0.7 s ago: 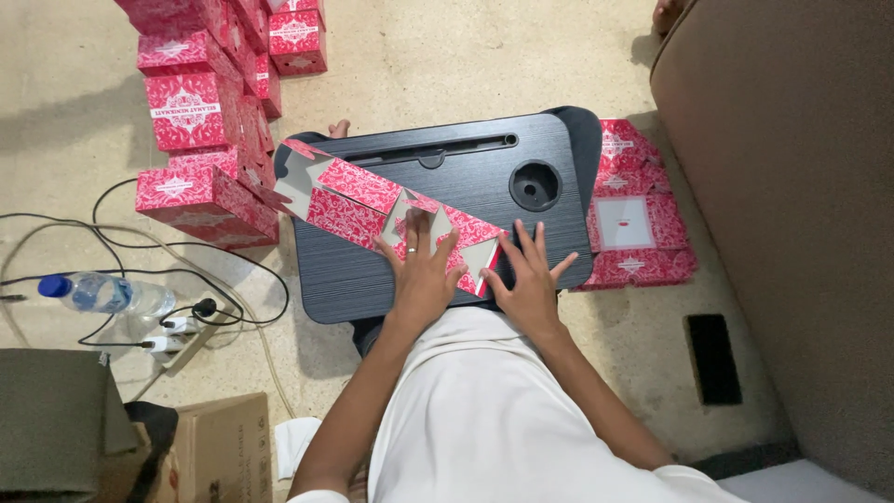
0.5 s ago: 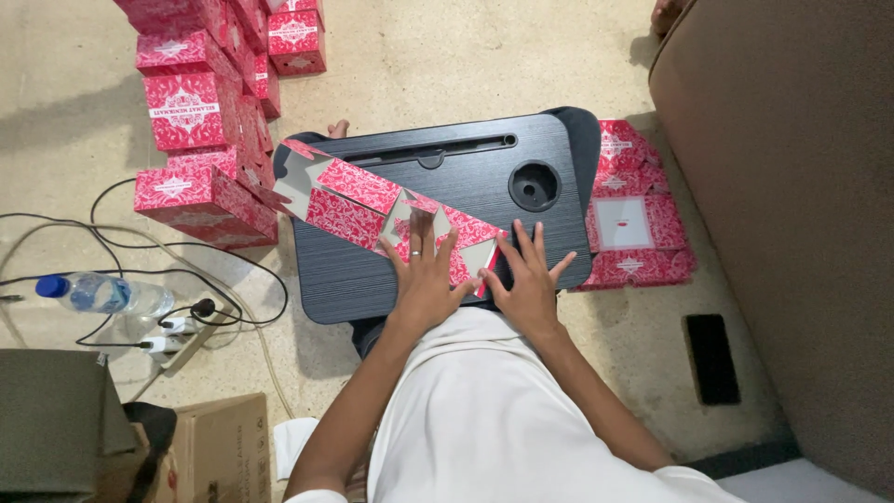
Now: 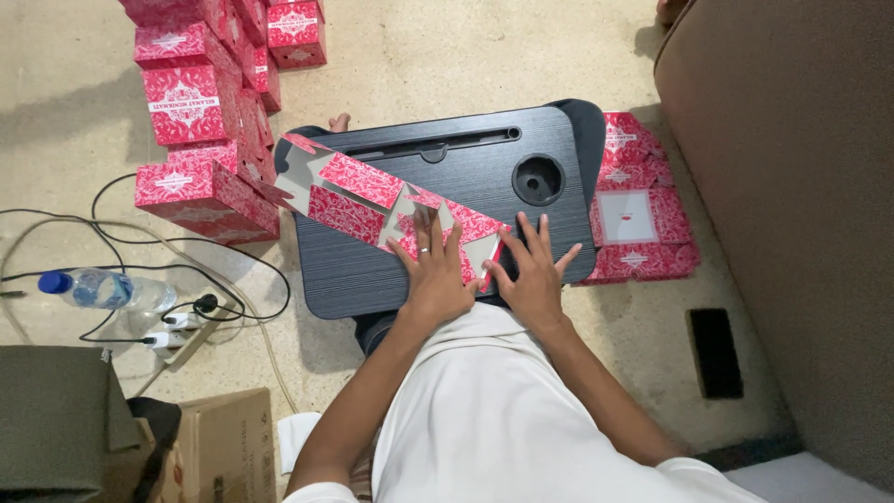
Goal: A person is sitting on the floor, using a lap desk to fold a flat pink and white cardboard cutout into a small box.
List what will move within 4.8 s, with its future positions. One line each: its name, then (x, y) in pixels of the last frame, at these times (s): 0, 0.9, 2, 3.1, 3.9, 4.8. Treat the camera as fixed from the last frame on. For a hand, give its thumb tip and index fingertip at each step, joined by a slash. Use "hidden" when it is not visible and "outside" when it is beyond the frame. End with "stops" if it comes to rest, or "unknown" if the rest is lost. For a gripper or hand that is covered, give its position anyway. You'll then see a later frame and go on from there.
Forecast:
pink and white cardboard box cutout: (393, 211) (391, 210) (394, 211) (392, 211) (392, 215) (427, 212)
left hand: (482, 285)/(457, 225) (483, 288)/(458, 225) (482, 291)/(457, 226) (483, 289)/(457, 225) (483, 290)/(457, 227) (473, 273)/(483, 250)
right hand: (485, 264)/(498, 233) (501, 223)/(513, 222) (481, 278)/(492, 233) (496, 248)/(497, 225) (494, 249)/(505, 224) (540, 185)/(546, 153)

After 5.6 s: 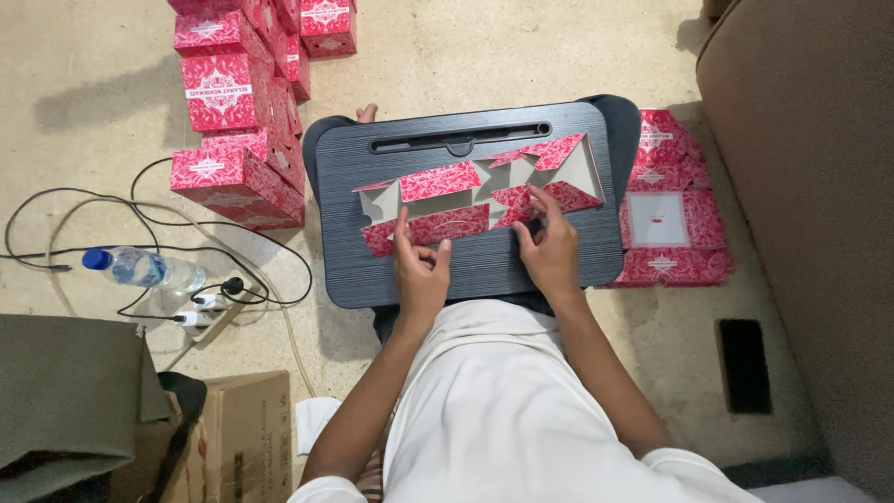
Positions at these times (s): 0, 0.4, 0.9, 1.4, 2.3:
pink and white cardboard box cutout: (479, 197) (488, 202) (496, 198) (491, 198) (511, 228)
left hand: (442, 246)/(402, 213) (444, 232)/(442, 242) (457, 246)/(451, 245) (460, 249)/(452, 250) (414, 238)/(378, 193)
right hand: (516, 226)/(531, 186) (531, 228)/(544, 208) (508, 236)/(497, 231) (496, 242)/(478, 240) (535, 232)/(523, 227)

